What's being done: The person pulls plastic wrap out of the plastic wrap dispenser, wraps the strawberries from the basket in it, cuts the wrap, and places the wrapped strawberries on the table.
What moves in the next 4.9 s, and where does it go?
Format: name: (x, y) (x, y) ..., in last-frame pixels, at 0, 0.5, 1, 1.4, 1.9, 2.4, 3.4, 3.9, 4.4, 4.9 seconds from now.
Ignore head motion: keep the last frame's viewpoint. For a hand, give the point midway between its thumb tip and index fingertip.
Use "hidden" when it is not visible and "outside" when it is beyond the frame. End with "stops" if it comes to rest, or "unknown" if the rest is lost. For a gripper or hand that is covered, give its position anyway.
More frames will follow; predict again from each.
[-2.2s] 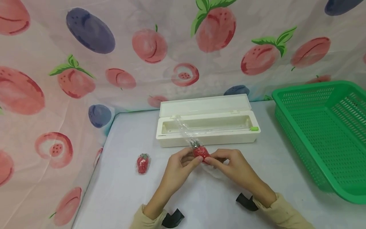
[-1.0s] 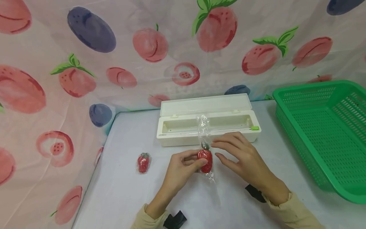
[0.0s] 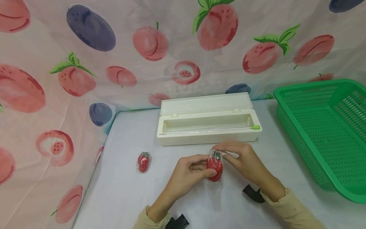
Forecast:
red strawberry in clear plastic wrap: (215, 167) (213, 163) (211, 162) (211, 161) (209, 158) (207, 156) (206, 156) (206, 158) (203, 153) (208, 155)
left hand: (216, 165) (213, 160) (211, 158) (212, 157) (207, 155) (204, 152) (205, 155) (208, 155) (203, 153) (207, 156)
right hand: (217, 152) (214, 154) (211, 160) (211, 161) (211, 159) (208, 159) (210, 159) (214, 156) (217, 150) (217, 150)

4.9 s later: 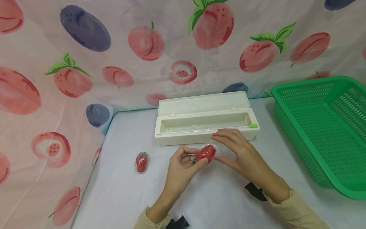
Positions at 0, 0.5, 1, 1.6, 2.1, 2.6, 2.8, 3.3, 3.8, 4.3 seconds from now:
red strawberry in clear plastic wrap: (205, 154) (209, 160) (212, 161) (209, 157) (207, 158) (202, 156) (200, 155) (207, 160) (206, 160) (209, 160)
left hand: (204, 155) (212, 159) (213, 162) (209, 158) (210, 158) (204, 155) (202, 154) (208, 158) (208, 158) (210, 162)
right hand: (215, 149) (211, 151) (214, 151) (210, 151) (209, 153) (208, 158) (207, 162) (211, 160) (210, 153) (207, 162)

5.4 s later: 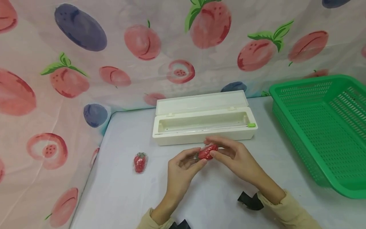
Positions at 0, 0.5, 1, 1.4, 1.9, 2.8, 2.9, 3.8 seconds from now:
red strawberry in clear plastic wrap: (208, 153) (209, 158) (211, 154) (209, 156) (206, 156) (204, 155) (202, 155) (164, 160)
left hand: (204, 154) (205, 155) (204, 154) (203, 154) (204, 154) (204, 154) (202, 154) (165, 158)
right hand: (209, 147) (212, 155) (211, 154) (211, 155) (210, 156) (209, 154) (209, 154) (225, 155)

